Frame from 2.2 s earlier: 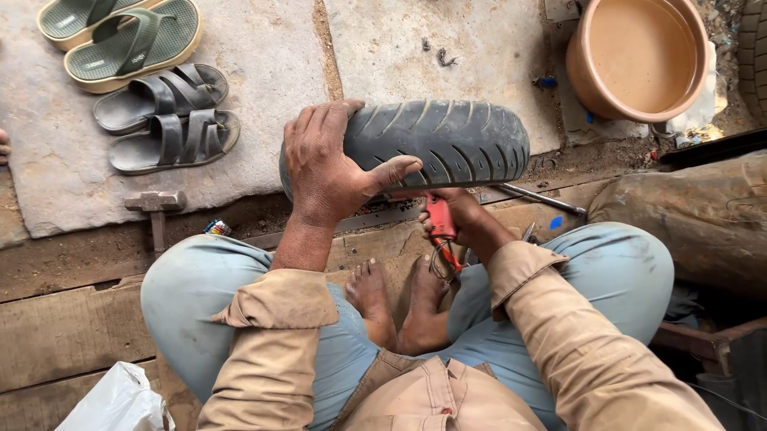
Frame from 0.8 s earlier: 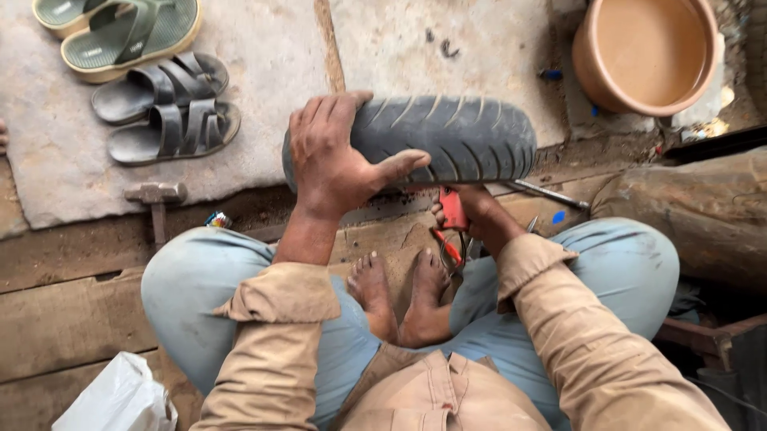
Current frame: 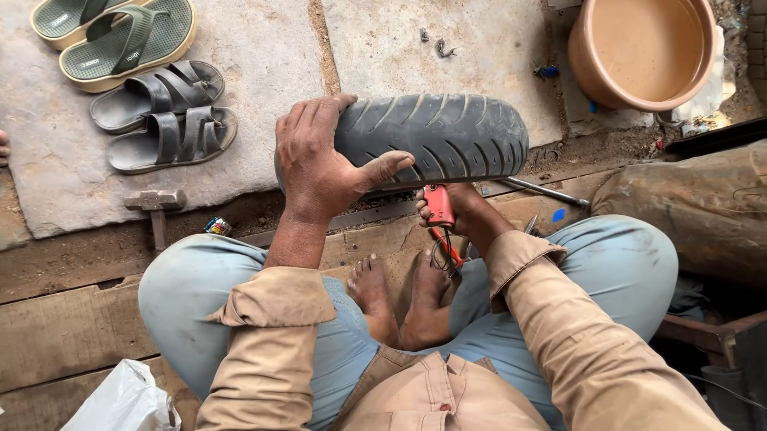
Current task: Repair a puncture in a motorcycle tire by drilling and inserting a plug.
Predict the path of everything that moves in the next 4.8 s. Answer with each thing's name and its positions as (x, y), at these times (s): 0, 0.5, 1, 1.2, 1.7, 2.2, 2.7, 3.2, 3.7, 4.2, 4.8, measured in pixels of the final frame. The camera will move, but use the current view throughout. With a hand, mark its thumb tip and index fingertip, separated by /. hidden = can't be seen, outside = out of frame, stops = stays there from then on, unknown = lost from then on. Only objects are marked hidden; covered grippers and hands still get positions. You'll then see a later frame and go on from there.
right hand: (433, 176)/(422, 195) (435, 180)/(426, 194) (439, 185)/(430, 198) (434, 178)/(423, 198) (438, 180)/(428, 198) (434, 180)/(425, 201) (430, 183)/(421, 200) (438, 182)/(428, 199) (436, 182)/(427, 202) (436, 183)/(426, 206) (425, 191)/(421, 208)

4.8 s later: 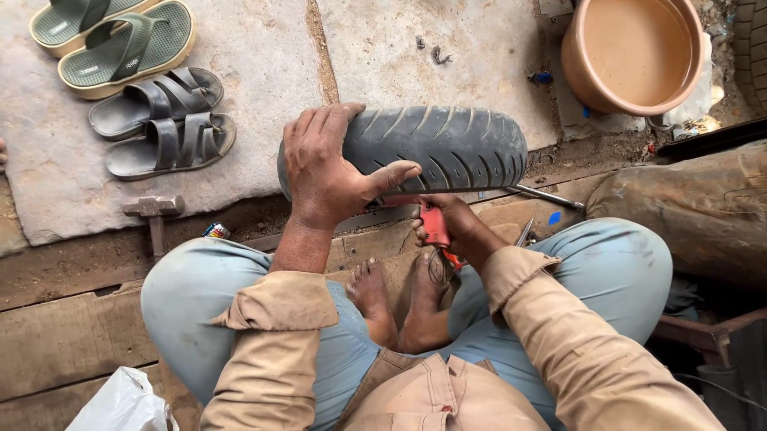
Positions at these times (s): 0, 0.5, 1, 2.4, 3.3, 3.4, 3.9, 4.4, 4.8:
black motorcycle tire: (405, 150) (403, 154) (405, 155) (420, 145) (399, 189) (389, 182) (372, 125) (383, 107) (379, 103)
red electric drill: (430, 215) (443, 217) (442, 218) (440, 218) (552, 188) (523, 184) (447, 183) (418, 166) (409, 160)
left hand: (419, 170)/(360, 114) (417, 171)/(360, 115) (420, 172)/(362, 117) (431, 151)/(372, 93) (451, 235)/(348, 160) (428, 241)/(327, 149) (362, 162)/(293, 66) (344, 154)/(285, 67) (356, 153)/(289, 62)
right hand: (425, 194)/(421, 210) (436, 189)/(429, 208) (438, 188)/(427, 209) (445, 239)/(436, 248) (560, 239)/(548, 217) (529, 229)/(518, 220) (464, 208)/(455, 213) (431, 184)/(425, 197) (420, 175)/(417, 188)

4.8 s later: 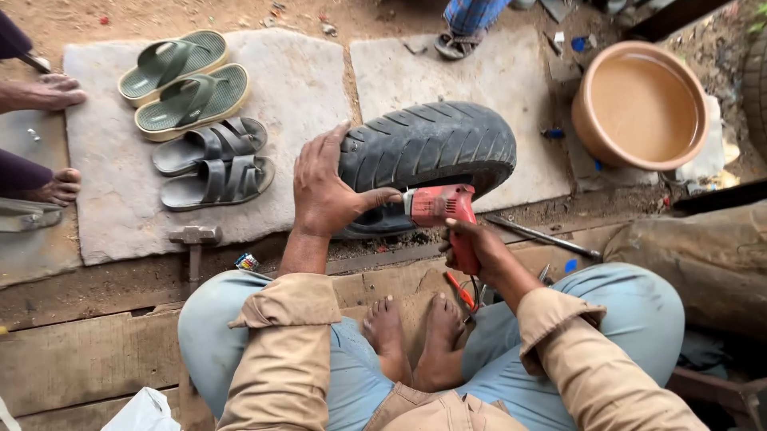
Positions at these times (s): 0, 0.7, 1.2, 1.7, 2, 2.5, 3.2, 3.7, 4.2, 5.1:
black motorcycle tire: (419, 158) (415, 145) (412, 144) (413, 146) (412, 146) (414, 145) (418, 147) (416, 145) (407, 131) (418, 121)
red electric drill: (442, 207) (422, 213) (420, 208) (415, 204) (418, 203) (420, 201) (429, 200) (430, 202) (426, 193) (429, 168)
left hand: (398, 200)/(345, 126) (381, 181)/(323, 116) (382, 178)/(323, 117) (382, 179)/(326, 117) (382, 177)/(325, 115) (384, 181)/(326, 117) (398, 181)/(340, 117) (395, 172)/(336, 113) (378, 139)/(318, 90) (386, 124)/(326, 66)
right hand: (452, 221)/(449, 233) (433, 219)/(428, 233) (433, 213)/(430, 226) (428, 207)/(424, 222) (432, 203)/(424, 215) (430, 202)/(427, 220) (436, 206)/(435, 220) (442, 206)/(435, 218) (437, 195)/(435, 207) (437, 169)/(443, 185)

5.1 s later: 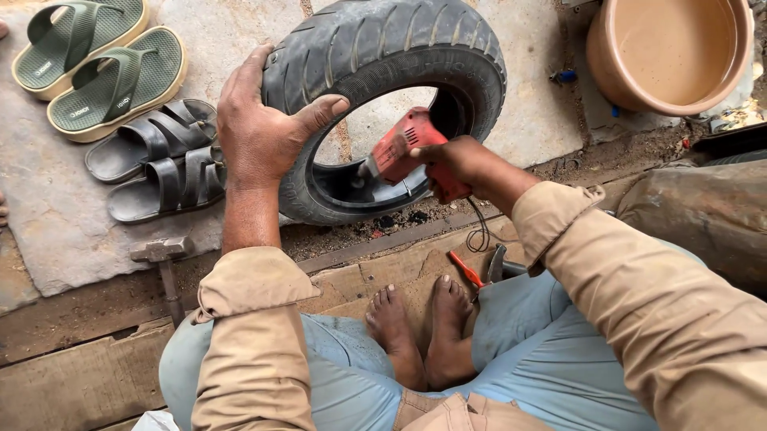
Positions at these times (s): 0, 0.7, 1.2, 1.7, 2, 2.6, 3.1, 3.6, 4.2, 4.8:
black motorcycle tire: (383, 102) (389, 101) (389, 99) (400, 114) (408, 136) (412, 154) (418, 155) (412, 157) stops
red electric drill: (407, 148) (401, 142) (403, 140) (402, 158) (417, 178) (416, 190) (417, 197) (411, 197) (409, 197) (419, 196)
left hand: (345, 110)/(268, 47) (356, 111)/(279, 47) (360, 113)/(281, 45) (375, 147)/(299, 79) (385, 177)/(312, 110) (394, 194)/(322, 133) (399, 197)/(328, 136) (391, 202)/(319, 137) (384, 198)/(312, 135) (389, 201)/(318, 137)
right hand: (416, 150)/(424, 165) (407, 146)/(420, 159) (409, 139)/(417, 152) (409, 156)/(420, 170) (414, 174)/(417, 189) (421, 191)/(423, 201) (422, 194)/(422, 205) (418, 200)/(418, 210) (419, 198)/(415, 211) (425, 200)/(422, 211)

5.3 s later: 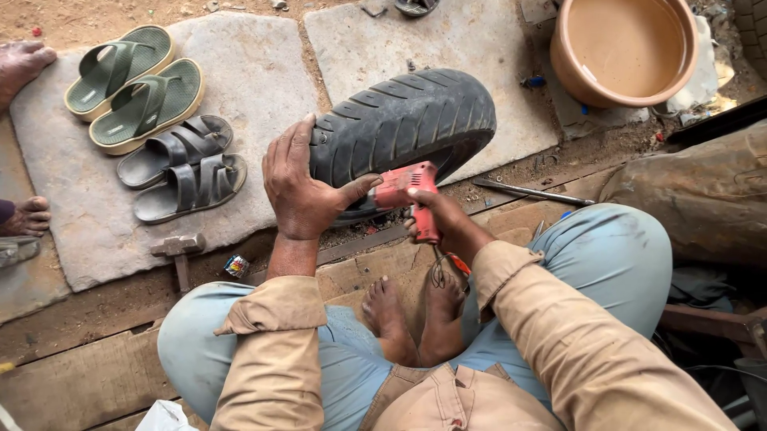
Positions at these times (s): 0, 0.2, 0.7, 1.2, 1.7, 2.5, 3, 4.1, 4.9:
black motorcycle tire: (398, 136) (399, 139) (399, 140) (389, 138) (372, 133) (361, 127) (365, 127) (364, 116) (373, 129)
red electric drill: (406, 189) (409, 191) (413, 191) (401, 193) (461, 195) (567, 170) (516, 130) (506, 130) (506, 130)
small brush with orange-red handle: (460, 265) (460, 265) (460, 265) (460, 265) (460, 265) (460, 265) (460, 265) (469, 261) (385, 175)
left hand: (382, 180)/(313, 121) (380, 180)/(312, 121) (379, 181)/(311, 124) (366, 179)/(296, 121) (340, 172)/(269, 115) (330, 152)/(260, 106) (330, 156)/(264, 111) (328, 157)/(262, 104) (344, 186)/(272, 130)
right hand: (416, 190)/(412, 204) (415, 194)/(410, 207) (422, 192)/(415, 202) (413, 191)/(403, 198) (488, 205)/(477, 217) (557, 201)/(577, 199) (530, 162)/(528, 137) (459, 245)/(465, 238) (392, 175)/(389, 180)

